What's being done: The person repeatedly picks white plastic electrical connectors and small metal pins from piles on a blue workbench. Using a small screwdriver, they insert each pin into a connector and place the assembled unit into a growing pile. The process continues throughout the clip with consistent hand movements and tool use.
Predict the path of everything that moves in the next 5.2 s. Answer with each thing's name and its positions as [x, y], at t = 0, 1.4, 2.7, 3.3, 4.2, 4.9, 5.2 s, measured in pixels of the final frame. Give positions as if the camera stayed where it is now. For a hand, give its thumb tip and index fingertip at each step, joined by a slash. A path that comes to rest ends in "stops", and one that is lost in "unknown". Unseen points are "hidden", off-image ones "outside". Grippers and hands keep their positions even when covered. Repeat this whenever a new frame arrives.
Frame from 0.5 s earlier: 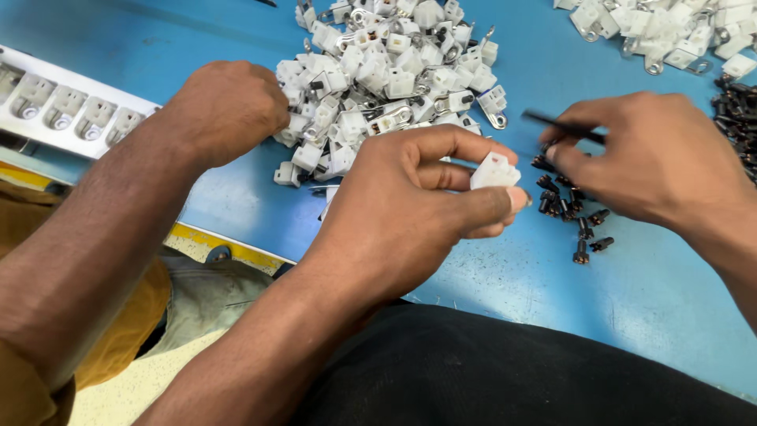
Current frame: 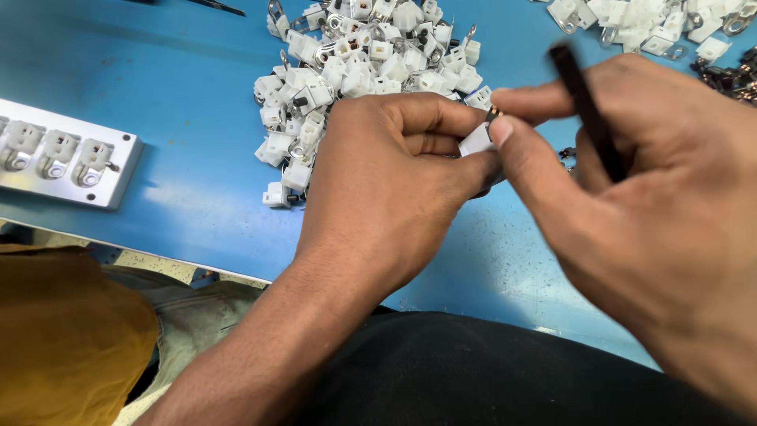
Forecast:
black tweezers: [588, 112] [653, 55] [563, 21] [546, 122] [666, 85] [635, 74] [617, 132]
white plastic connector: [478, 141] [513, 159] hidden hidden hidden hidden hidden
white plastic connector: hidden hidden hidden [489, 184] [514, 124] [485, 143] [400, 175]
small black pin with copper tip: [492, 116] [523, 152] hidden hidden hidden hidden hidden
left hand: [501, 153]/[489, 144] [537, 183]/[517, 171] [397, 51]/outside [510, 211]/[491, 191] [531, 139]/[510, 141] [510, 164]/[484, 146] [426, 192]/[423, 181]
right hand: [513, 123]/[520, 94] [626, 56]/[579, 53] [564, 2]/[564, 8] [537, 150]/[548, 137] [571, 121]/[580, 112] [605, 109]/[571, 110] [572, 159]/[574, 156]

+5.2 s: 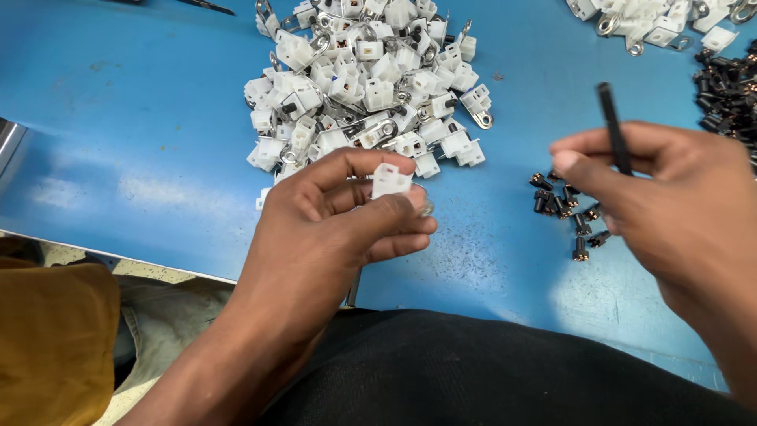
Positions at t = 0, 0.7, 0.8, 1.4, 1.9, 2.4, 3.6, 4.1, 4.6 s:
black tweezers: [615, 133] [561, 49] [600, 67] outside outside outside [722, 218] [684, 228] outside
white plastic connector: [392, 182] hidden hidden hidden hidden [561, 301] [574, 267] [610, 276] [650, 286]
small black pin with copper tip: hidden hidden hidden [555, 150] hidden hidden [586, 248] [586, 269] [656, 280]
left hand: [418, 201]/[416, 188] [416, 229]/[399, 228] [419, 234]/[402, 231] [548, 129]/[544, 146] [612, 169]/[619, 185] [655, 220]/[650, 228] [629, 294]/[614, 275] [631, 301]/[646, 282] [701, 322]/[653, 298]
right hand: [569, 161]/[572, 157] [518, 85]/[527, 76] [543, 103]/[550, 105] [604, 165]/[598, 143] [647, 190]/[642, 168] [681, 245]/[661, 208] [641, 248]/[633, 259] [633, 269]/[645, 279] outside

